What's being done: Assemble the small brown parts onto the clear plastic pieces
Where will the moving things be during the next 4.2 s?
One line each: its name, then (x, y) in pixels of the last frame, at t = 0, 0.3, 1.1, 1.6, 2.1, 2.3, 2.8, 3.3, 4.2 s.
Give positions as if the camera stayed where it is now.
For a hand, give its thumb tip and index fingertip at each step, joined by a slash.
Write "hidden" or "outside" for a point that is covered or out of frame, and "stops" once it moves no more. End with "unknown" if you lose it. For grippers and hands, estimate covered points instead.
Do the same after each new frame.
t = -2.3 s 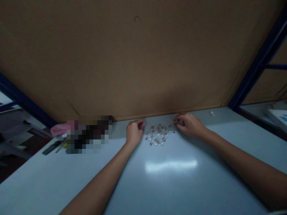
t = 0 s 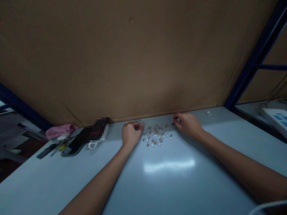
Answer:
small brown round part: (171, 136) (171, 136) (171, 136) (171, 136) (167, 133) (161, 130) (162, 125) (167, 122) (169, 127)
clear plastic piece: hidden hidden hidden (161, 133) (161, 132) (161, 132) (156, 126) (140, 124) (142, 124)
left hand: (142, 125)/(141, 126) (143, 126)/(142, 125) (150, 126)/(150, 126) (161, 137)/(162, 133) (160, 134)/(160, 131) (163, 136)/(164, 128) (155, 127)/(155, 125) (138, 123)/(138, 124) (140, 123)/(141, 125)
right hand: (176, 121)/(175, 120) (177, 121)/(175, 122) (175, 121)/(173, 121) (176, 123)/(175, 121) (168, 133)/(169, 133) (163, 130)/(164, 131) (165, 127)/(166, 127) (171, 124)/(167, 124) (174, 129)/(170, 129)

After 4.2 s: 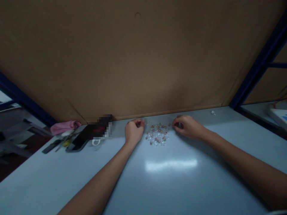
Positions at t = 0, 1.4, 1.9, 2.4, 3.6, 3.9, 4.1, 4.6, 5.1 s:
small brown round part: hidden hidden hidden hidden hidden (167, 133) (167, 132) (169, 130) (166, 123)
left hand: (143, 121)/(144, 123) (162, 129)/(161, 127) (138, 120)/(137, 122) (143, 122)/(142, 123) (148, 120)/(149, 122) (150, 121)/(152, 123) (151, 122)/(152, 124) (154, 123)/(155, 125) (162, 129)/(160, 127)
right hand: (177, 127)/(173, 128) (170, 123)/(166, 123) (178, 120)/(175, 121) (180, 122)/(176, 123) (174, 126)/(172, 125) (170, 132)/(165, 128) (169, 133)/(167, 130) (171, 129)/(171, 130) (167, 124)/(166, 123)

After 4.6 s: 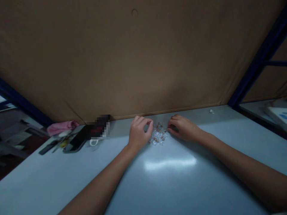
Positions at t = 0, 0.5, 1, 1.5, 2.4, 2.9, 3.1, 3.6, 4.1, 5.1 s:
small brown round part: (168, 130) (165, 122) (162, 126) (164, 123) (167, 121) (174, 114) (176, 119) (174, 125) (174, 125) hidden
clear plastic piece: hidden (161, 127) (162, 130) (162, 127) (159, 125) (149, 119) (150, 120) (151, 120) (150, 120) (150, 124)
left hand: (152, 122)/(153, 124) (161, 128)/(159, 126) (166, 132)/(162, 129) (162, 129)/(161, 129) (159, 126)/(159, 125) (149, 121)/(150, 120) (150, 121)/(151, 121) (151, 122)/(151, 122) (150, 121)/(151, 121) (150, 124)/(151, 124)
right hand: (170, 129)/(170, 129) (166, 124)/(165, 123) (162, 127)/(163, 128) (165, 123)/(165, 124) (168, 122)/(168, 123) (178, 117)/(174, 116) (179, 120)/(177, 120) (179, 127)/(175, 126) (178, 125)/(175, 126) (177, 124)/(175, 124)

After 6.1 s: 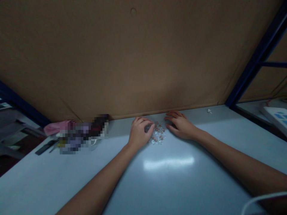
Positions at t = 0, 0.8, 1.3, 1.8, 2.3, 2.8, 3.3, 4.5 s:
right hand: (168, 125)/(165, 120) (170, 123)/(170, 123) (177, 116)/(175, 115) (176, 123)/(175, 122) (175, 121)/(175, 122) (176, 121)/(176, 122) (178, 121)/(177, 123) (166, 129)/(167, 131)

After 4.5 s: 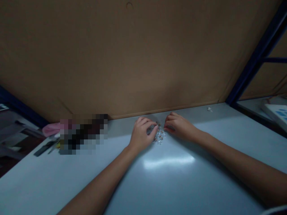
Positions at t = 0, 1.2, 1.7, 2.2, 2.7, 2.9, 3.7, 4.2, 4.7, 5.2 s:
clear plastic piece: (157, 125) (159, 125) (159, 125) (158, 126) (159, 124) (154, 123) (141, 115) (139, 121) (140, 120) hidden
left hand: (157, 127)/(158, 126) (159, 127)/(159, 124) (160, 127)/(159, 125) (162, 129)/(160, 125) (159, 127)/(159, 124) (156, 124)/(156, 123) (141, 116)/(140, 117) (136, 120)/(135, 120) (138, 119)/(137, 120) (149, 119)/(149, 120)
right hand: (166, 128)/(166, 130) (173, 119)/(167, 116) (170, 122)/(169, 124) (164, 128)/(158, 124) (168, 120)/(167, 119) (169, 120)/(169, 121) (166, 122)/(161, 119) (168, 123)/(165, 124) (169, 126)/(165, 128) (167, 136)/(162, 134)

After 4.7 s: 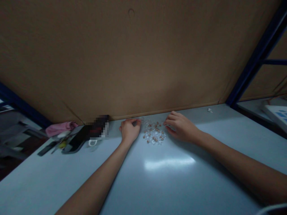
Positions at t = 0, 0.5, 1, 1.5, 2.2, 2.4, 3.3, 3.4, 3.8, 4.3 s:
small brown round part: hidden (163, 131) (162, 126) (161, 124) (170, 116) (172, 115) (174, 120) (174, 120) (173, 122) hidden
clear plastic piece: hidden hidden (161, 125) (160, 126) (159, 125) (160, 125) (161, 126) (161, 125) (139, 116) (136, 121)
left hand: (139, 120)/(138, 121) (149, 120)/(150, 121) (162, 127)/(161, 126) (161, 128)/(162, 125) (159, 125)/(158, 125) (161, 127)/(160, 125) (161, 128)/(161, 125) (161, 128)/(161, 125) (138, 115)/(137, 117) (136, 121)/(135, 120)
right hand: (169, 127)/(165, 129) (168, 137)/(163, 134) (165, 129)/(164, 125) (165, 128)/(160, 125) (172, 118)/(172, 117) (174, 117)/(172, 114) (175, 120)/(174, 122) (175, 118)/(174, 122) (174, 116)/(172, 117) (174, 119)/(172, 120)

